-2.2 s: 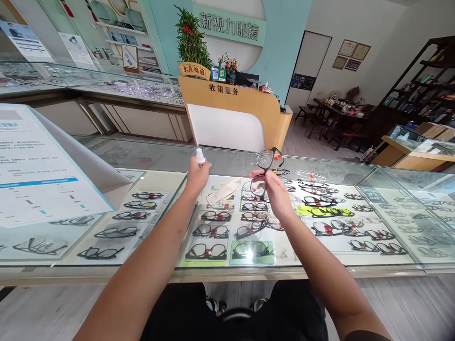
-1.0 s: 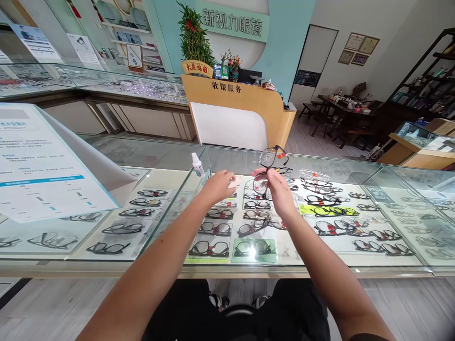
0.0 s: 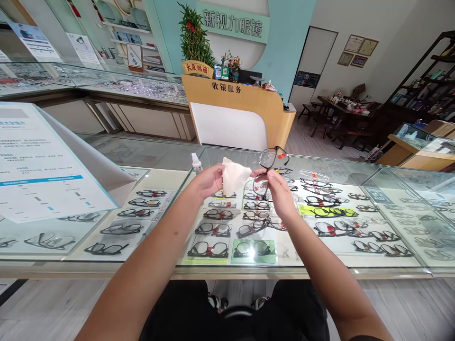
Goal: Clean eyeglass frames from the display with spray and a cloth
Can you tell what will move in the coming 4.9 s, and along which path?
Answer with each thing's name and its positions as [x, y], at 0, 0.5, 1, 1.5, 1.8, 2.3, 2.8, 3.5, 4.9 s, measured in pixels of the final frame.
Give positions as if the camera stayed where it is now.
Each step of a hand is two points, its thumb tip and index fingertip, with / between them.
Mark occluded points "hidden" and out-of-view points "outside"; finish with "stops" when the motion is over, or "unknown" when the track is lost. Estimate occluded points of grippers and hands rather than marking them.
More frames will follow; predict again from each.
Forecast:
cream cleaning cloth: [234, 176] [236, 172] [234, 175] [234, 174] [242, 173] [238, 174] [240, 168] [245, 171] [241, 174]
black-framed eyeglasses with red tag: [267, 170] [259, 176] [252, 184] [250, 185] [249, 185] [253, 182] [252, 182] [250, 185] [249, 186]
left hand: [231, 168]/[234, 169] [232, 168]/[233, 162] [235, 163]/[233, 165] [235, 171]/[239, 163] [239, 168]/[246, 159] [236, 161]/[235, 167] [235, 163]/[228, 169] [241, 168]/[241, 161] [243, 166]/[242, 167]
right hand: [267, 172]/[255, 178] [259, 176]/[247, 184] [251, 184]/[240, 194] [249, 185]/[238, 197] [250, 185]/[237, 198] [251, 183]/[239, 195] [252, 182]/[241, 194] [250, 184]/[239, 196] [249, 186]/[238, 198]

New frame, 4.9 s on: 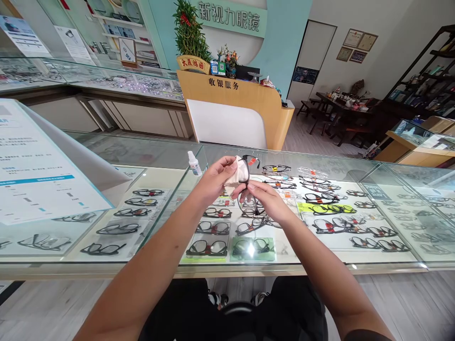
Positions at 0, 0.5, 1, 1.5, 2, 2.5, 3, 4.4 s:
cream cleaning cloth: [237, 172] [240, 174] [244, 173] [250, 174] [247, 177] [248, 168] [266, 125] [256, 123]
black-framed eyeglasses with red tag: [247, 185] [248, 185] [251, 183] [246, 187] [243, 188] [247, 182] [279, 137] [263, 135]
left hand: [240, 164]/[239, 165] [242, 167]/[237, 174] [244, 177]/[246, 174] [248, 173]/[244, 176] [238, 161]/[240, 174] [251, 164]/[247, 165] [271, 121]/[266, 111] [250, 100]/[252, 122]
right hand: [246, 184]/[235, 197] [249, 183]/[236, 196] [251, 181]/[239, 195] [245, 187]/[235, 202] [241, 189]/[231, 205] [246, 181]/[233, 196] [280, 137]/[266, 152] [261, 132]/[255, 158]

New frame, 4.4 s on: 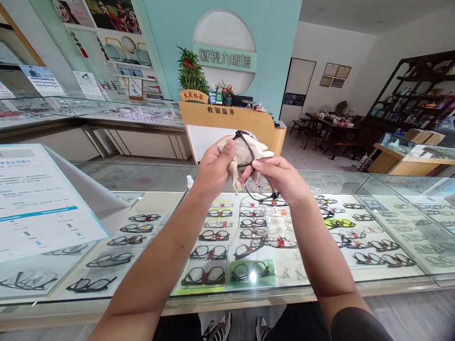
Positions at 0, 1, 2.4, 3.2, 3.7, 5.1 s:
cream cleaning cloth: [246, 154] [238, 154] [242, 154] [239, 154] hidden [254, 171]
black-framed eyeglasses with red tag: [252, 164] [239, 170] [247, 165] [253, 158] [262, 146] [264, 146]
left hand: [240, 140]/[243, 153] [232, 137]/[230, 155] [233, 137]/[238, 154] [227, 128]/[238, 144] unknown
right hand: [250, 162]/[247, 183] [238, 169]/[228, 185] [246, 164]/[237, 182] [254, 154]/[241, 168] [264, 145]/[248, 148] [265, 142]/[251, 148]

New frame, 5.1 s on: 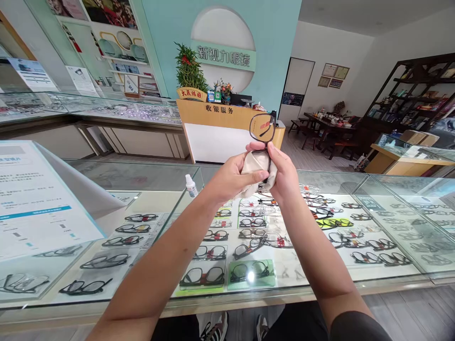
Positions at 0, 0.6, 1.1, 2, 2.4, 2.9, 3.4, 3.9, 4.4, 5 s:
cream cleaning cloth: [256, 170] [254, 167] [260, 172] [254, 172] [236, 153] [236, 152] [247, 155] [245, 155] [240, 158] [254, 167]
black-framed eyeglasses with red tag: [266, 145] [264, 145] [267, 144] [263, 145] [279, 138] [252, 157] [250, 163] [245, 165] [273, 143] [270, 143]
left hand: [273, 173]/[265, 167] [271, 160]/[266, 157] [259, 149]/[254, 171] [254, 145]/[253, 164] [229, 128]/[241, 140] [233, 131]/[243, 146] [250, 144]/[244, 161] [246, 139]/[239, 156] [231, 130]/[238, 150] [261, 151]/[263, 161]
right hand: [268, 141]/[252, 146] [268, 141]/[249, 144] [268, 141]/[251, 142] [263, 144]/[248, 143] [282, 134]/[266, 140] [252, 153]/[238, 166] [249, 161]/[242, 180] [243, 163]/[233, 184] [274, 141]/[257, 152] [270, 143]/[254, 147]

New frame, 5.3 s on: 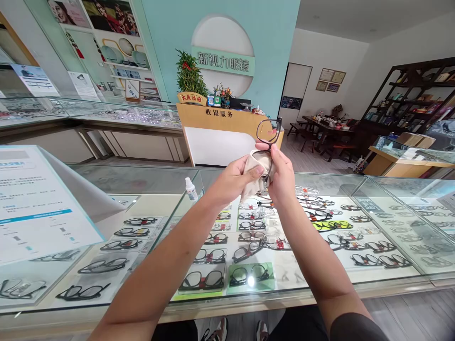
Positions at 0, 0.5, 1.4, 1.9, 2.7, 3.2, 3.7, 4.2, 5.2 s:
cream cleaning cloth: [255, 174] [249, 175] [220, 198] [219, 201] stops
black-framed eyeglasses with red tag: [269, 147] [261, 150] [270, 151] [268, 159] [266, 151] [248, 128] [248, 125] [250, 129] [256, 134]
left hand: [269, 167]/[267, 164] [256, 152]/[255, 164] [229, 191]/[223, 193] [242, 166]/[235, 141] [254, 170]/[236, 128] [238, 146]/[210, 113] [233, 144]/[213, 117] [237, 146]/[215, 121] [245, 151]/[220, 126]
right hand: [271, 144]/[257, 147] [262, 148]/[244, 150] [273, 141]/[259, 161] [269, 154]/[259, 174] [281, 151]/[273, 146] [272, 152]/[286, 127] [272, 152]/[285, 127] [273, 152]/[282, 130] [268, 155]/[276, 135]

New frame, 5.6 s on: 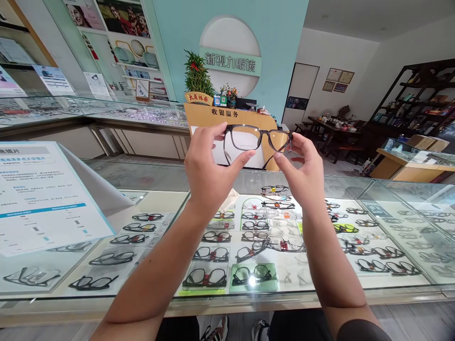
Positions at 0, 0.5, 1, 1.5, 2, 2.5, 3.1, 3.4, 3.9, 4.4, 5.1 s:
black-framed eyeglasses with red tag: [265, 134] [265, 133] [265, 134] [265, 135] [264, 133] [260, 131] [266, 137] [265, 133] [254, 132] [250, 134] [256, 137]
left hand: [254, 152]/[230, 127] [251, 152]/[231, 127] [252, 152]/[234, 132] [254, 154]/[230, 134] [252, 153]/[231, 130] [248, 149]/[232, 131] [257, 155]/[232, 135] [254, 153]/[229, 125] [245, 148]/[223, 121] [246, 147]/[218, 119] [251, 154]/[221, 125]
right hand: [276, 155]/[287, 134] [276, 154]/[291, 132] [277, 154]/[293, 130] [279, 155]/[290, 134] [278, 156]/[294, 131] [279, 156]/[294, 129] [276, 154]/[289, 133] [275, 155]/[292, 130] [276, 155]/[288, 129] [285, 150]/[288, 132] [293, 144]/[294, 135]

